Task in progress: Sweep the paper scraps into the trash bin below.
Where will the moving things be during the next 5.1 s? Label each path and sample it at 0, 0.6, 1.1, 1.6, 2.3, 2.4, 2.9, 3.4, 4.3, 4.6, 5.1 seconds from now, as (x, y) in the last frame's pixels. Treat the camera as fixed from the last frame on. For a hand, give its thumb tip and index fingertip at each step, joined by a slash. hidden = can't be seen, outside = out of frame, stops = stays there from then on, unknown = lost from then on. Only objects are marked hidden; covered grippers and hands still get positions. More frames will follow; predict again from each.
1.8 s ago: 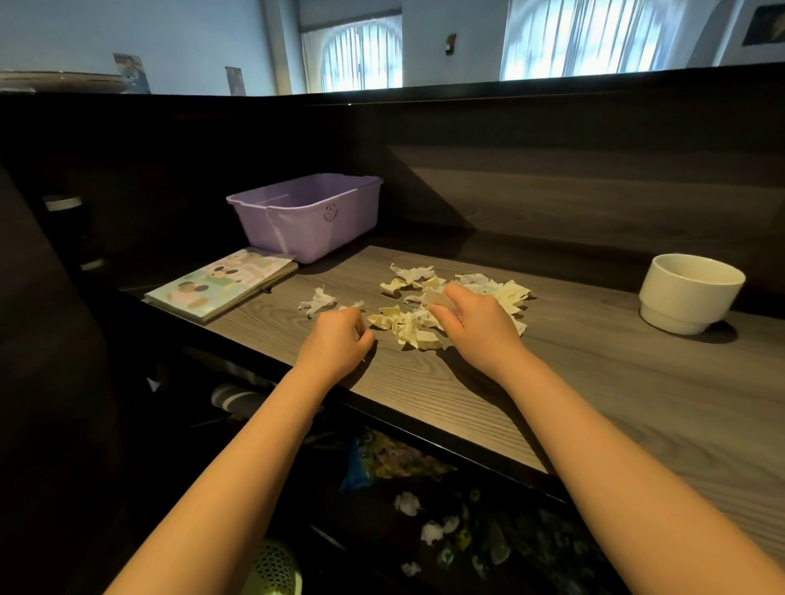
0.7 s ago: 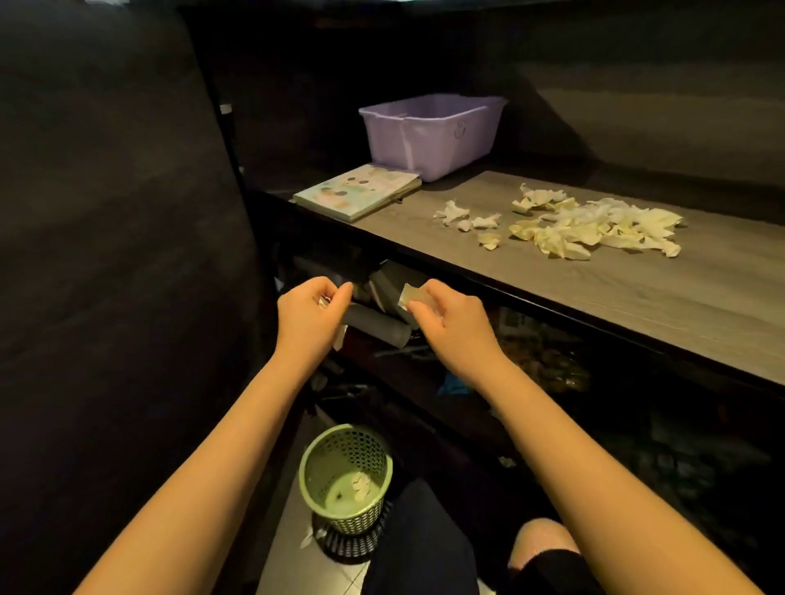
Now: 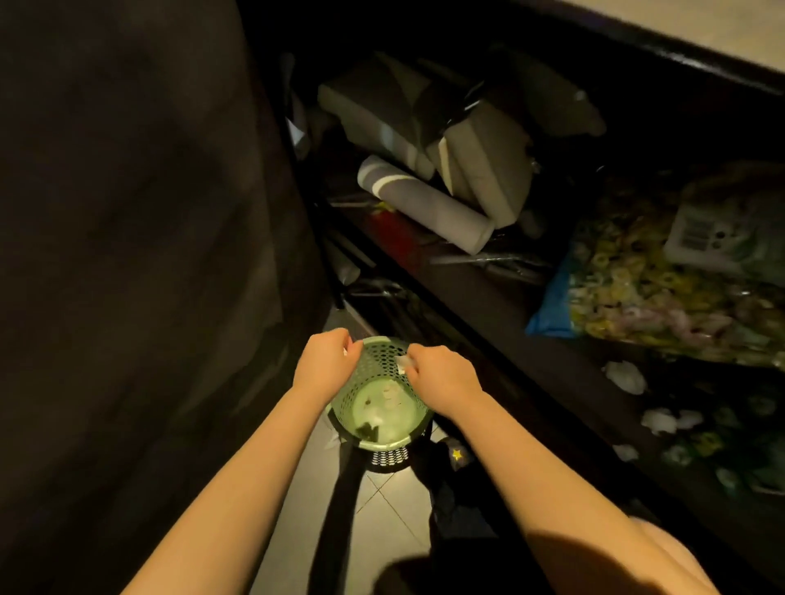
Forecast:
left hand: (357, 337)/(346, 355) (383, 378)/(372, 360) (370, 403)/(374, 379) (364, 384)/(355, 358) (434, 313)/(412, 240) (484, 272)/(454, 192) outside outside outside outside outside
right hand: (403, 355)/(414, 363) (405, 367)/(408, 362) (402, 390)/(402, 361) (404, 378)/(406, 342) (528, 331)/(525, 254) (602, 302)/(593, 212) outside outside outside outside outside

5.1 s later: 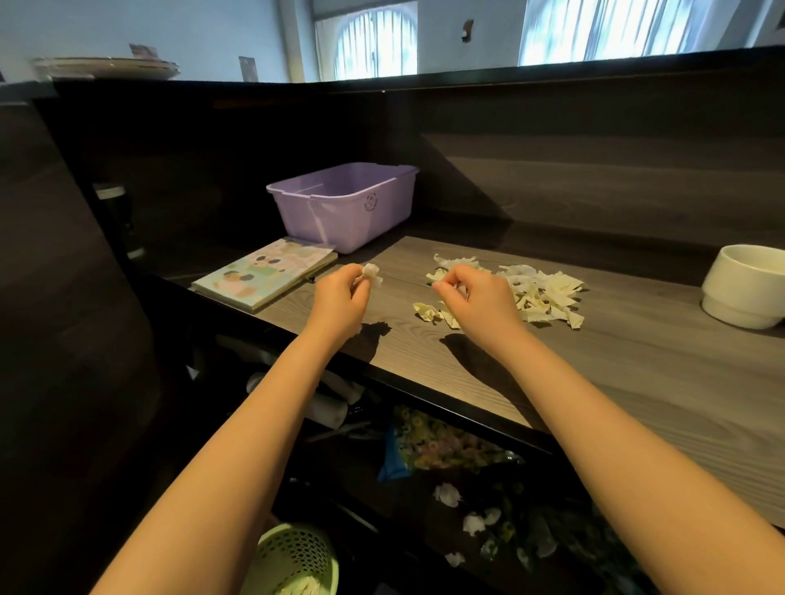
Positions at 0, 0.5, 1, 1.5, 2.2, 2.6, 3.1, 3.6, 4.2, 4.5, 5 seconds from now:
bunch of white paper scraps: (369, 274) (309, 279) (204, 430) (226, 530) (268, 571) hidden hidden hidden hidden hidden hidden
bunch of paper scraps: (460, 290) (398, 301) (271, 441) (268, 513) (292, 534) hidden hidden hidden hidden hidden hidden
left hand: (365, 275)/(369, 285) (301, 284)/(313, 297) (181, 446)/(201, 440) (215, 535)/(219, 544) (264, 574)/(264, 550) (255, 575)/(249, 543) (248, 578)/(243, 544) (236, 515)/(227, 481) (277, 392)/(268, 358) (361, 331)/(343, 297) (447, 325)/(407, 279)
right hand: (433, 281)/(437, 293) (368, 291)/(377, 308) (240, 440)/(255, 450) (255, 511)/(265, 516) (296, 536)/(293, 539) (282, 561)/(289, 541) (285, 573)/(285, 525) (273, 505)/(275, 473) (312, 364)/(310, 341) (414, 294)/(413, 277) (489, 273)/(488, 270)

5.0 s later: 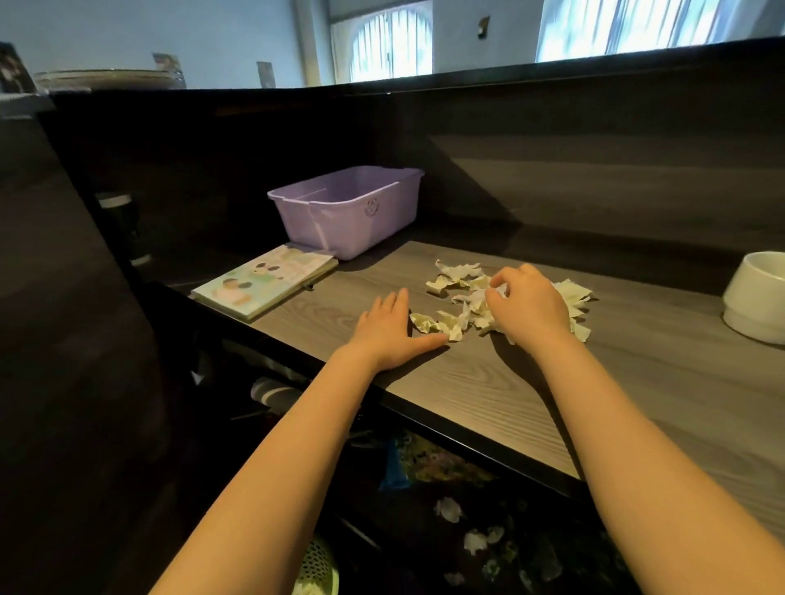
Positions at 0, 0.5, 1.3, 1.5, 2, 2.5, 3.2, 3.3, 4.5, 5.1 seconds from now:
bunch of paper scraps: (435, 324) (454, 316) (411, 302) (404, 298) (349, 279) (212, 340) (215, 515) (224, 525) hidden hidden
bunch of paper scraps: hidden (495, 315) (498, 280) (498, 278) (461, 263) (328, 318) (267, 493) (272, 502) (284, 551) hidden
left hand: (446, 337)/(406, 287) (459, 321)/(452, 315) (426, 292)/(422, 300) (420, 286)/(418, 298) (367, 264)/(366, 279) (241, 318)/(242, 336) (225, 501)/(222, 511) (233, 513)/(229, 521) (256, 562)/(252, 547) (240, 580)/(236, 562)
right hand: (490, 282)/(490, 278) (476, 322)/(493, 302) (481, 273)/(481, 279) (485, 272)/(482, 276) (454, 258)/(453, 266) (319, 319)/(327, 333) (264, 493)/(272, 502) (270, 502)/(280, 508) (293, 548)/(291, 547) (282, 573)/(276, 546)

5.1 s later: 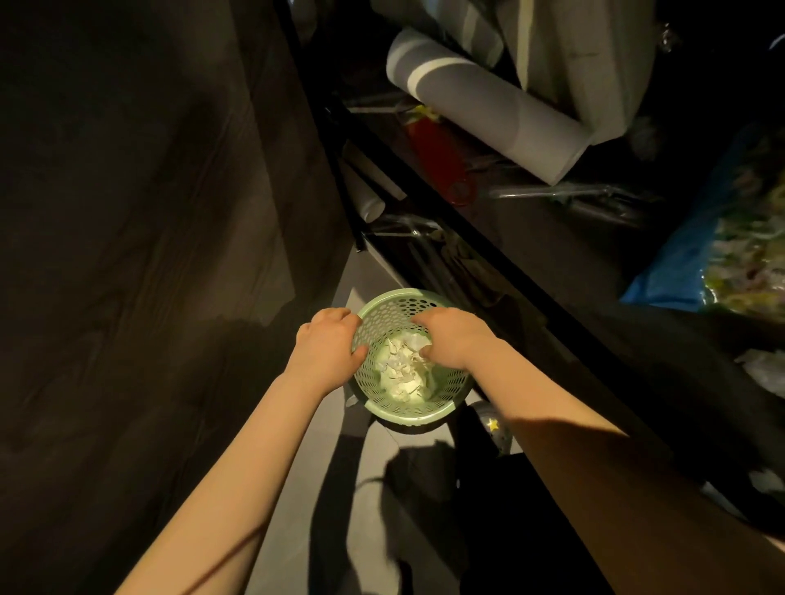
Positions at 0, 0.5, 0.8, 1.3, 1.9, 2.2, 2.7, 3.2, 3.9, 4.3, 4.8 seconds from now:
left hand: (370, 343)/(361, 318) (390, 347)/(376, 309) (423, 336)/(404, 274) unknown
right hand: (420, 347)/(409, 311) (446, 359)/(438, 313) (515, 351)/(504, 286) unknown

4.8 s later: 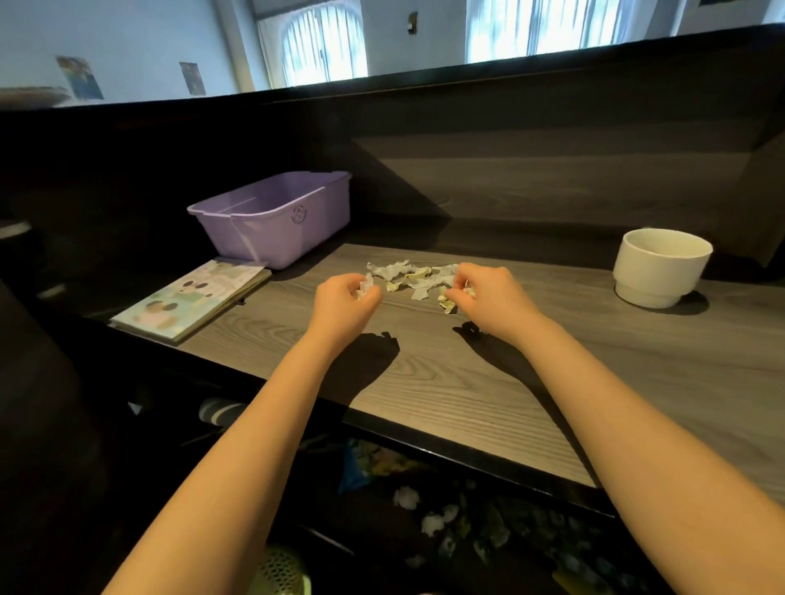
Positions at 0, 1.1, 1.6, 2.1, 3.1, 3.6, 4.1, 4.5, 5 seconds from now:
bunch of paper scraps: (364, 285) (100, 518) (165, 571) (230, 580) hidden hidden hidden hidden hidden
bunch of paper scraps: (467, 291) (188, 501) (219, 556) (257, 548) (238, 593) hidden hidden hidden hidden
left hand: (376, 288)/(374, 301) (110, 522)/(92, 553) (168, 567)/outside (228, 576)/(217, 585) outside outside/(181, 579) (191, 549)/(176, 511) (184, 472)/(167, 430) (331, 343)/(319, 309)
right hand: (446, 289)/(454, 295) (163, 513)/(179, 507) (205, 557)/(217, 551) (248, 554)/(255, 552) outside/(240, 559) (230, 587)/(240, 551) (232, 523)/(238, 478) (226, 449)/(226, 412) (390, 315)/(390, 289)

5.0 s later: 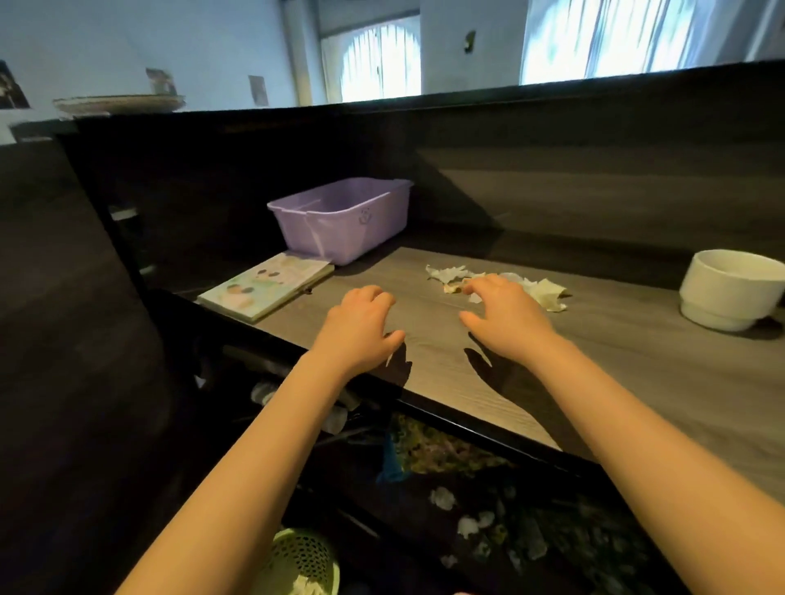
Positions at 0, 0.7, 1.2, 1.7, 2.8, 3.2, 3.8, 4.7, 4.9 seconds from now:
bunch of paper scraps: (448, 275) (465, 274) (465, 280) (456, 285) (449, 270) (439, 266) (354, 257) (185, 472) (193, 519)
bunch of paper scraps: (547, 293) (537, 290) (549, 282) (538, 279) (535, 271) (532, 263) (464, 251) (273, 458) (269, 493)
left hand: (404, 330)/(393, 299) (475, 281)/(456, 250) (459, 282)/(460, 284) (456, 257)/(451, 271) (454, 273)/(453, 261) (457, 258)/(454, 270) (376, 241)/(365, 267) (194, 470)/(186, 486) (192, 518)/(184, 528)
right hand: (459, 309)/(459, 286) (521, 291)/(534, 267) (555, 274)/(538, 270) (504, 278)/(518, 285) (524, 266)/(522, 269) (509, 253)/(516, 276) (439, 246)/(456, 272) (256, 457)/(266, 466) (254, 495)/(266, 499)

